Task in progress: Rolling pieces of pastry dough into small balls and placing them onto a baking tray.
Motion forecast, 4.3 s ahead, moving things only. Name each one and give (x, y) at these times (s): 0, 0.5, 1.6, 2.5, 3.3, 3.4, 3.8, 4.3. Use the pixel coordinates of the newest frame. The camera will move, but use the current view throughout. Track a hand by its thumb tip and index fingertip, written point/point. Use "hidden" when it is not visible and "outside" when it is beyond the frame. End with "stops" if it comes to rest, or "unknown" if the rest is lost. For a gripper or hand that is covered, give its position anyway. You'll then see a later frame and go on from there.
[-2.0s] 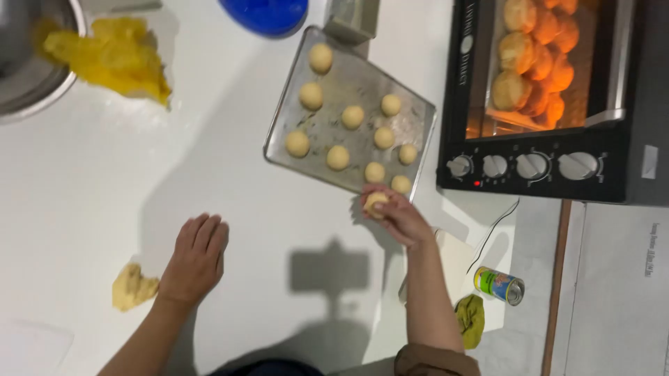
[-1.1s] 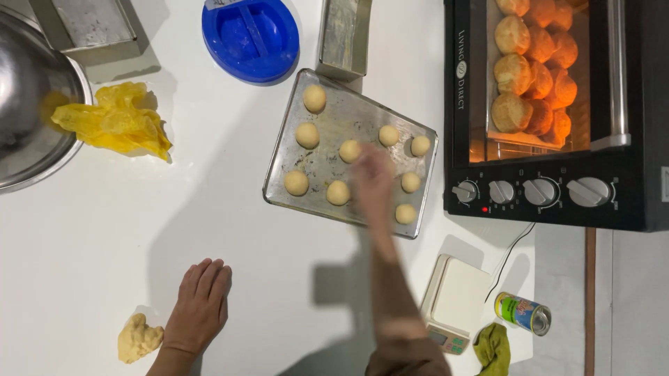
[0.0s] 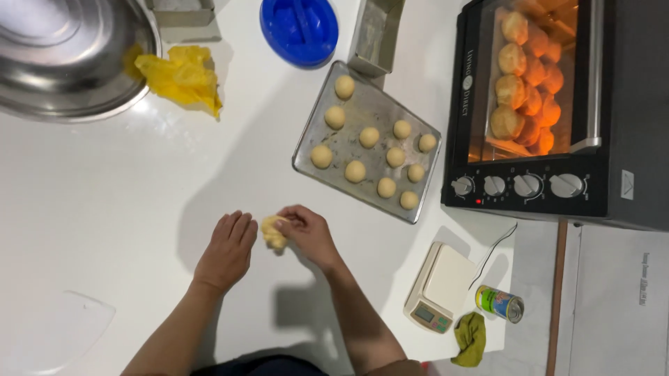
piece of pale pastry dough: (274, 233) (278, 245) (274, 236) (289, 234) (291, 228) (288, 229) (288, 231) (296, 227)
left hand: (248, 241)/(252, 221) (246, 243)/(252, 223) (276, 286)/(274, 253) (281, 262)/(281, 232) (272, 268)/(282, 234) (268, 262)/(278, 233) (274, 249)/(274, 230) (278, 236)/(282, 215)
right hand: (278, 223)/(278, 215) (269, 277)/(280, 243) (280, 259)/(280, 240) (283, 254)/(288, 231) (285, 261)/(293, 233) (287, 253)/(289, 240) (286, 252)/(288, 249) (286, 249)/(291, 241)

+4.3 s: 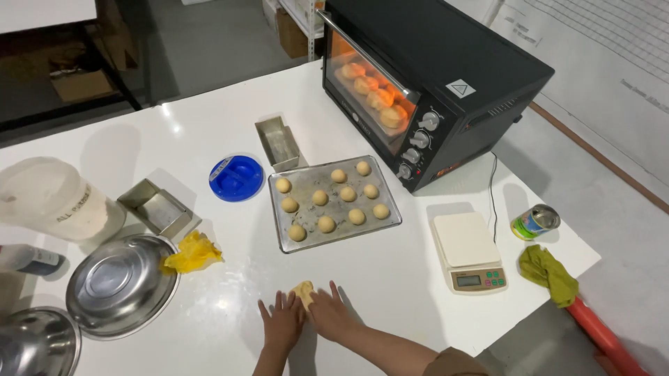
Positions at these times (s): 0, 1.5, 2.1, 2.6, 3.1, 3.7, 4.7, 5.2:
piece of pale pastry dough: (303, 295) (295, 305) (291, 302) (296, 307) (298, 307) (305, 297) (299, 301) (307, 318)
left hand: (301, 312)/(296, 297) (302, 331)/(292, 307) (310, 343)/(298, 316) (291, 309)/(284, 303) (290, 310)/(277, 295) (301, 322)/(294, 299) (305, 318)/(292, 299) (312, 328)/(298, 305)
right hand: (309, 315)/(314, 309) (303, 318)/(300, 307) (311, 332)/(304, 315) (300, 297)/(294, 292) (303, 294)/(293, 276) (321, 307)/(301, 298) (310, 317)/(301, 297) (314, 317)/(296, 303)

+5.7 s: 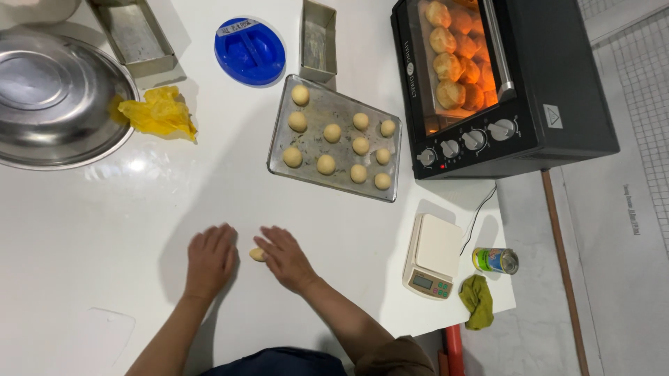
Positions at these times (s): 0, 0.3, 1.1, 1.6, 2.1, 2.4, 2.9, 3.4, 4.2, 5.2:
piece of pale pastry dough: (260, 254) (274, 259) (276, 244) (288, 235) (299, 230) (278, 262) (275, 273) (277, 271) hidden (261, 299)
left hand: (231, 248)/(230, 229) (216, 231)/(210, 212) (215, 230)/(211, 211) (214, 229)/(210, 210) (216, 227)/(211, 208) (217, 227)/(212, 208) (212, 232)/(208, 214) (213, 232)/(208, 214) (210, 232)/(205, 215) (212, 238)/(205, 219)
right hand: (266, 255)/(256, 237) (269, 286)/(257, 271) (269, 243)/(272, 237) (276, 232)/(282, 227) (290, 220)/(298, 219) (264, 273)/(264, 268) (266, 272)/(270, 266) (269, 282)/(276, 286) (233, 271)/(234, 258) (243, 296)/(248, 293)

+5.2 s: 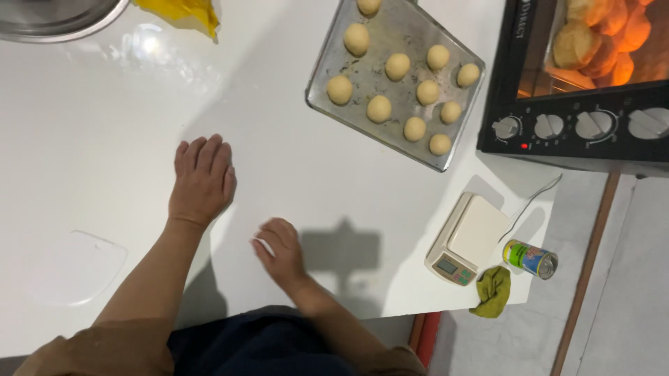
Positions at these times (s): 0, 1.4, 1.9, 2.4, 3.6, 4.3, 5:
piece of pale pastry dough: (272, 249) (301, 234) hidden hidden (274, 239) (280, 245) (268, 211)
left hand: (229, 170)/(224, 146) (242, 156)/(237, 131) (242, 155)/(237, 130) (238, 157)/(234, 131) (227, 169)/(221, 146) (224, 166)/(218, 142) (221, 164)/(216, 139)
right hand: (254, 241)/(260, 239) (287, 226)/(296, 219) unknown

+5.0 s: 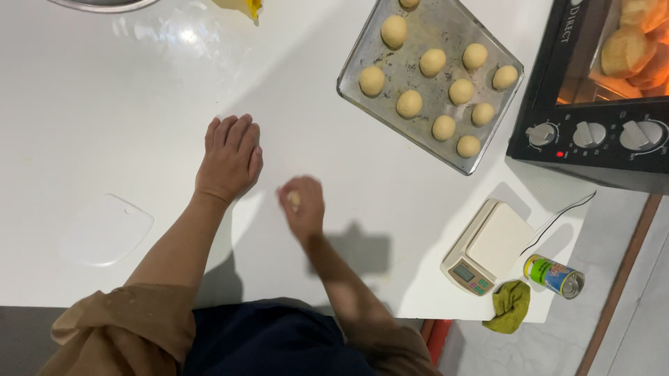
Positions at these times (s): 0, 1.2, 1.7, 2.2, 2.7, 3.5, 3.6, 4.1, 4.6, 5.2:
piece of pale pastry dough: (295, 200) (296, 223) (311, 226) (335, 178) hidden hidden hidden (317, 177) (296, 186) (320, 195)
right hand: (282, 192)/(288, 192) (313, 205)/(291, 204) (330, 202)/(316, 202) (317, 178)/(329, 171) (311, 123)/(326, 98) (324, 111)/(331, 110) (318, 109)/(328, 109) (301, 170)/(309, 169) (285, 177)/(293, 173) (308, 191)/(314, 189)

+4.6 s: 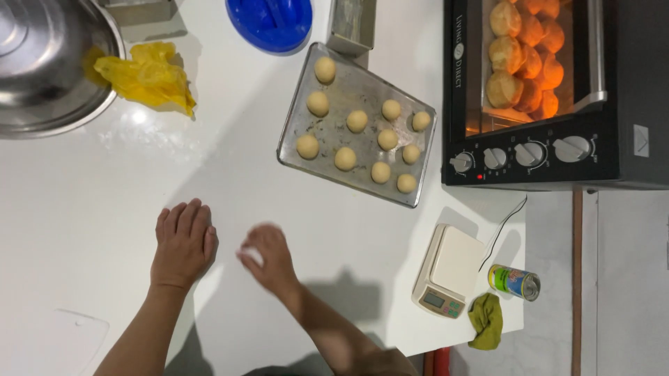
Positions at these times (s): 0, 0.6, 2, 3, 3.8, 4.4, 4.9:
piece of pale pastry dough: (257, 254) (283, 255) (263, 255) (270, 302) (281, 304) (339, 174) (360, 63)
left hand: (210, 228)/(205, 206) (211, 226)/(205, 205) (208, 234)/(201, 212) (207, 233)/(201, 212) (206, 234)/(198, 212) (216, 217)/(209, 196) (214, 209)/(207, 189)
right hand: (244, 248)/(251, 242) (270, 255)/(275, 252) (251, 255)/(259, 255) (285, 282)/(272, 283) (278, 305)/(277, 288) (327, 186)/(334, 168) (353, 69)/(369, 60)

